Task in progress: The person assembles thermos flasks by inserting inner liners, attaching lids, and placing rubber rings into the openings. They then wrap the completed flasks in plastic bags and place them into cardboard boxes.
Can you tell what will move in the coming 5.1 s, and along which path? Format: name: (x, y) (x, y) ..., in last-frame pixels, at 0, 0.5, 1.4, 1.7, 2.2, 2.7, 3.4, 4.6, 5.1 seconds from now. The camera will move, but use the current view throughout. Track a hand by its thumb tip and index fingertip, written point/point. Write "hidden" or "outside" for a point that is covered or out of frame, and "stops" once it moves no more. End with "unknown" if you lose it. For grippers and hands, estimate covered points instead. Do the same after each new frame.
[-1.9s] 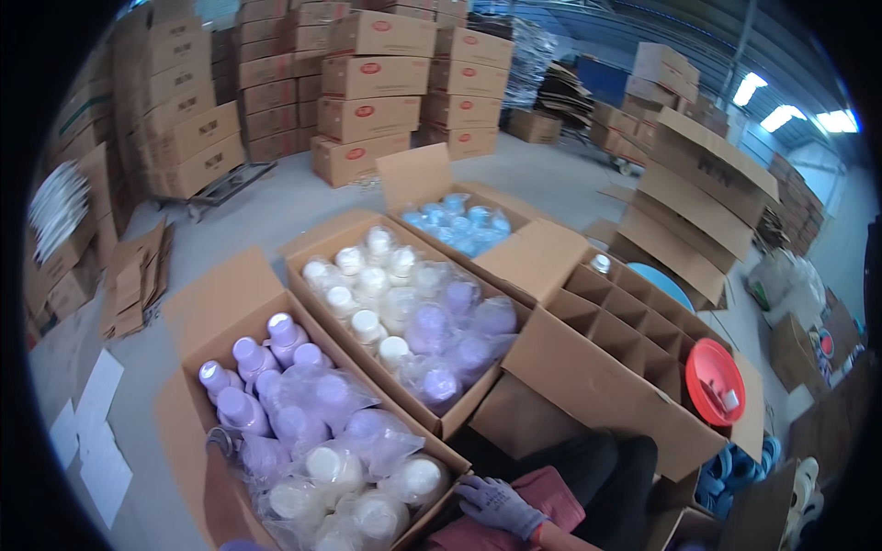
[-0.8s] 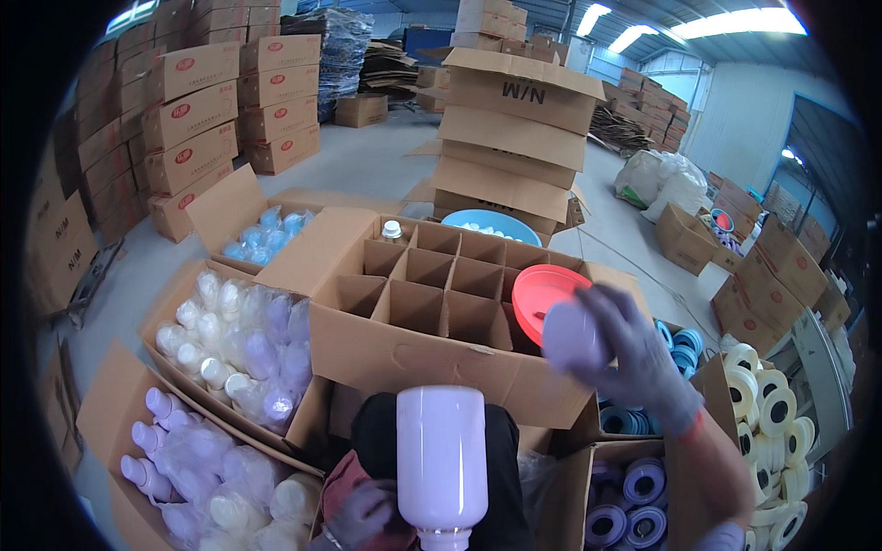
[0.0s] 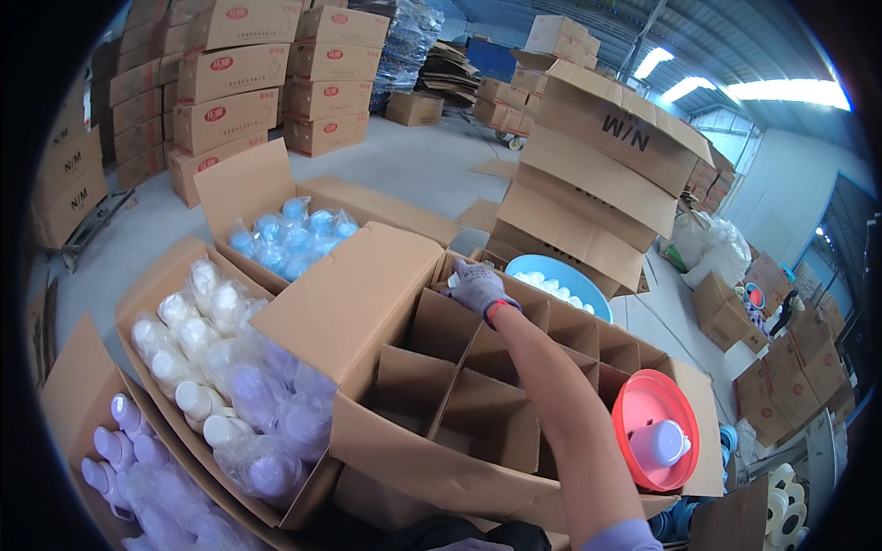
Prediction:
silver glass liner: (458, 281) (615, 379) outside outside outside outside outside outside outside
left hand: outside (441, 380)/(479, 360) outside outside outside outside outside outside/(562, 534) outside
right hand: (439, 292)/(458, 272) (656, 354)/(659, 321) unknown

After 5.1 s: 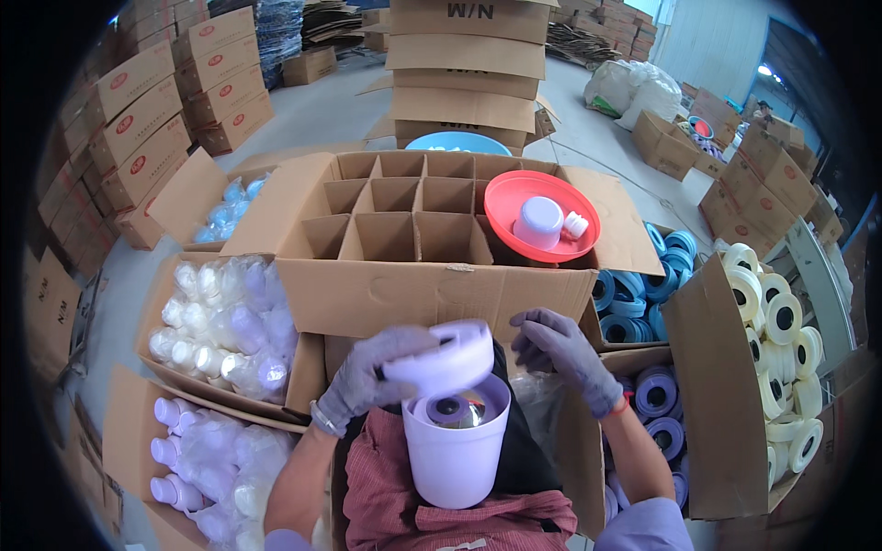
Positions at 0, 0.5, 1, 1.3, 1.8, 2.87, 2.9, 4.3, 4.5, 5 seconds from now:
purple thermos flask body: (455, 448) (456, 453) (449, 461) (507, 477) (501, 436) (501, 435) (503, 429) (465, 471) (449, 477) (458, 475)
purple base ring: (441, 358) (459, 394) (450, 397) (575, 432) (586, 427) (580, 397) (581, 394) (489, 417) (476, 426) (459, 419)
left hand: (422, 400)/(430, 341) (448, 461)/(451, 398) (424, 388)/(431, 368) (491, 454)/(495, 435) (472, 456)/(484, 443) (433, 406)/(446, 403) (433, 405)/(445, 398) (451, 492)/(431, 436) (428, 492)/(428, 445) (463, 508)/(425, 457)
right hand: (526, 311)/(511, 331) (480, 385)/(462, 367) (487, 430)/(472, 401) (566, 456)/(581, 415) (575, 391)/(546, 387) (572, 399)/(537, 355) (573, 385)/(541, 353) (467, 415)/(451, 383) (504, 481)/(452, 421) (447, 439)/(434, 399)

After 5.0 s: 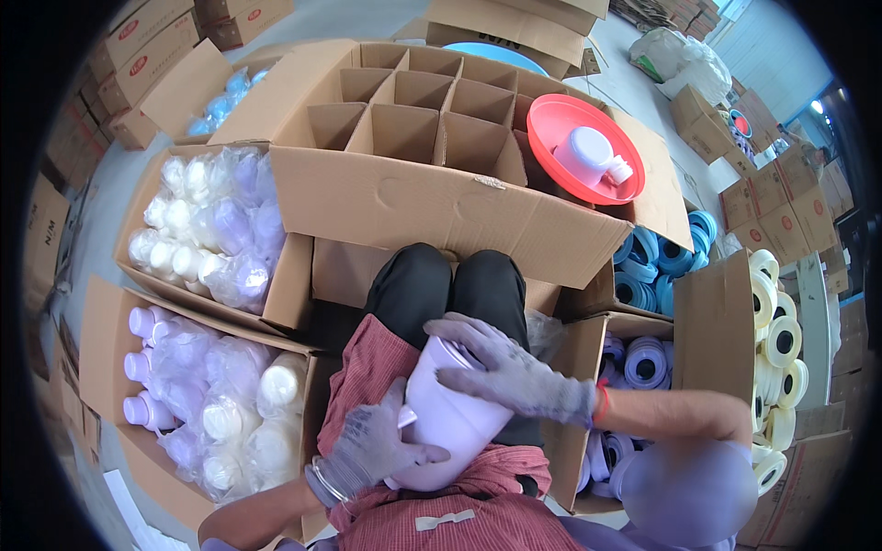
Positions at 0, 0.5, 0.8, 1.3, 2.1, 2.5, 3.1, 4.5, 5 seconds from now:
purple thermos flask body: (448, 420) (431, 415) (434, 414) (361, 240) (446, 412) (432, 400) (432, 400) (438, 399) (435, 381)
purple cup lid: (584, 154) (584, 154) (584, 154) (554, 179) (476, 324) (438, 294) (438, 294) (453, 298) (442, 288)
purple base ring: (466, 361) (455, 345) (449, 355) (262, 215) hidden hidden hidden hidden hidden
clear plastic bag: hidden hidden hidden hidden (556, 357) (513, 347) (576, 353) (473, 319) (422, 370)
left hand: (448, 458)/(412, 391) (394, 412)/(400, 372) (400, 412)/(392, 371) (306, 274)/(313, 300) (397, 427)/(391, 362) (353, 312)/(366, 312) (573, 311)/(572, 303) (410, 407)/(388, 361) (381, 371)/(380, 344)
right hand: (445, 380)/(434, 328) (469, 418)/(417, 346) (465, 406)/(420, 352) (542, 206)/(573, 141) (488, 311)/(477, 301) (529, 310)/(536, 309) (627, 308)/(629, 296) (482, 475)/(482, 461) (501, 469)/(492, 462)

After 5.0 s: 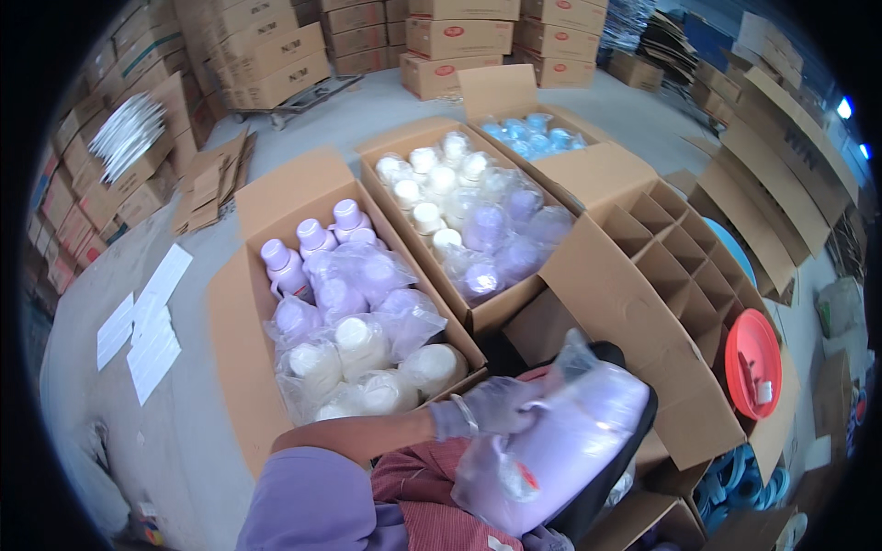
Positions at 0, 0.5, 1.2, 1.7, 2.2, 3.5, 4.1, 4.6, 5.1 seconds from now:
purple thermos flask body: (551, 455) (299, 277) (284, 281) (256, 293) (237, 321) (291, 342) (316, 335) hidden hidden
purple cup lid: (616, 397) (225, 282) (279, 271) (250, 287) (225, 316) (277, 334) (306, 327) hidden hidden
clear plastic bag: (551, 441) (299, 279) (279, 277) (250, 288) (230, 318) (284, 337) (310, 330) hidden hidden
cardboard box of purple and white flasks: (345, 317) (345, 317) (337, 304) (289, 314) (261, 360) (286, 371) (441, 331) stops
purple thermos flask body: hidden (363, 243) (363, 243) (326, 271) (276, 344) (318, 383) (347, 378) (369, 358) (346, 342)
purple cup lid: hidden (361, 235) (361, 235) (324, 262) (255, 341) (298, 378) (349, 360) (445, 326) (767, 357)
left hand: (523, 419)/(536, 402) (267, 315)/(266, 315) (333, 292)/(322, 275) (384, 437)/(385, 435) (324, 480)/(324, 474) (383, 456)/(377, 447) (353, 389)/(348, 351) (396, 358)/(399, 329) (330, 314)/(331, 281)
right hand: (519, 550)/(518, 542) (441, 361)/(450, 327) (453, 381)/(483, 362) (372, 481)/(377, 447) (404, 388)/(404, 366) (408, 393)/(412, 352) (456, 378)/(461, 355) (449, 363)/(453, 354) (741, 361)/(751, 361)

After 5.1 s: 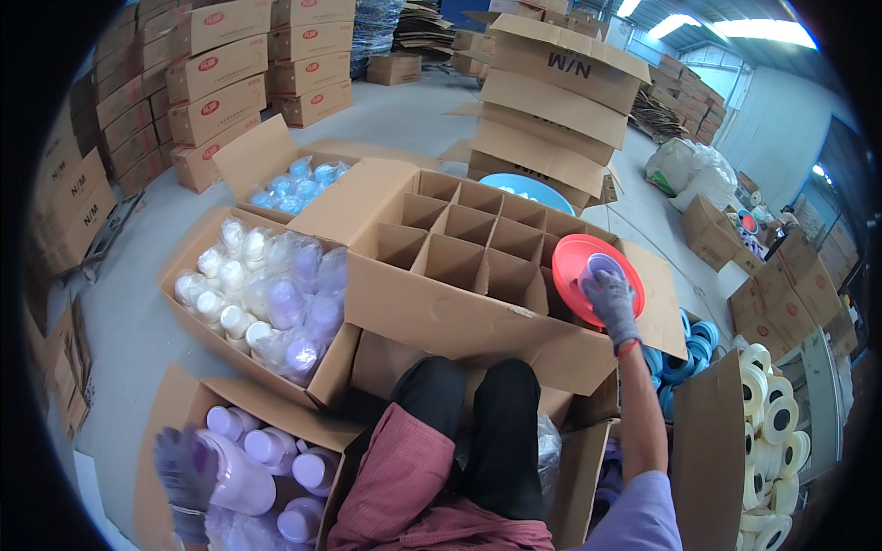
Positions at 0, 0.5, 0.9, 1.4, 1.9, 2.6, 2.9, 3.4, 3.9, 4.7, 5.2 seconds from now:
purple thermos flask body: (232, 475) (446, 430) (484, 440) (514, 439) (501, 436) stops
purple cup lid: (601, 273) (610, 291) (681, 326) (633, 473) (634, 467) (635, 454) (635, 454) (635, 454) hidden hidden hidden
red round tray: (597, 280) (591, 280) (635, 325) (615, 476) (613, 465) (618, 470) stops
cardboard box with dividers: (475, 269) (475, 269) (475, 269) (475, 269) (493, 275) (474, 209) (469, 184) (436, 190) (405, 172) (460, 196) (432, 231)
white foam sheet: hidden hidden hidden hidden hidden hidden hidden hidden (502, 189) (547, 267) (527, 348)
left hand: (206, 458)/(189, 430) (425, 516)/(405, 486) (399, 412)/(411, 399) (460, 378)/(469, 388) (406, 304)/(397, 282) (412, 116)/(395, 136) (446, 86)/(406, 114) (493, 291)/(534, 210) (433, 123)/(413, 148) (468, 107)/(446, 125) (451, 202)/(414, 212)
right hand: (583, 283)/(594, 277) (581, 325)/(591, 308) (631, 383)/(639, 367) (587, 503)/(597, 495) (589, 474)/(595, 473) (534, 271)/(533, 255) (555, 220)/(533, 208) (527, 239)/(507, 245) (482, 194)/(478, 190) (372, 250)/(408, 157) (622, 374)/(610, 365)

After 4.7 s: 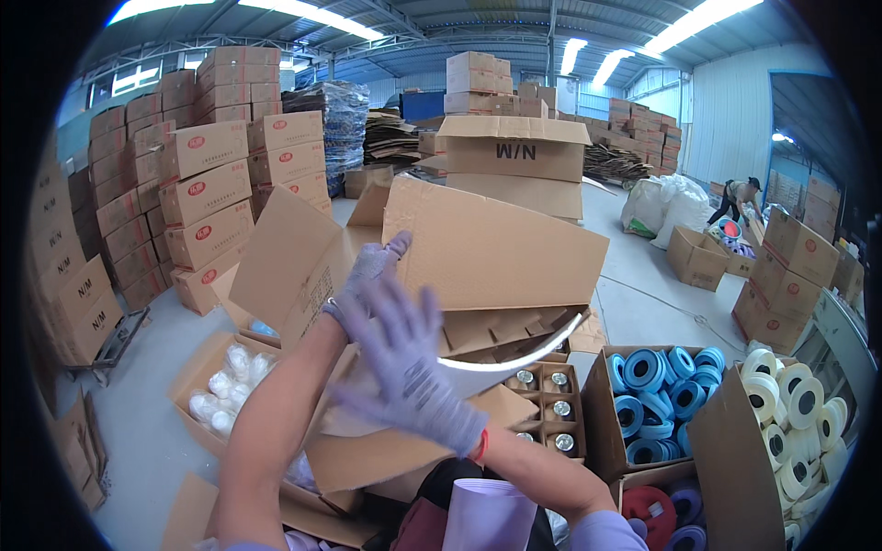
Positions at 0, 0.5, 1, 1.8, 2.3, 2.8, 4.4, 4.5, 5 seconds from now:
cardboard box with dividers: (427, 310) (407, 346) (408, 368) (208, 383) hidden hidden hidden hidden hidden
white foam sheet: (510, 361) (513, 435) (593, 321) (502, 226) (116, 324) (231, 429) hidden hidden hidden
blue basin of white stoppers: (504, 299) (504, 299) (504, 299) (504, 299) (504, 299) (504, 299) (464, 298) (465, 298) (452, 299)
left hand: (408, 235)/(396, 252) (418, 319)/(388, 333) (306, 390)/(292, 385) (152, 384)/(160, 369) unknown
right hand: (340, 378)/(353, 300) (609, 436)/(597, 431) (620, 429)/(620, 402) (520, 327)/(533, 306) (172, 335)/(172, 326) (326, 392)/(318, 375) (499, 349)/(503, 340) stops

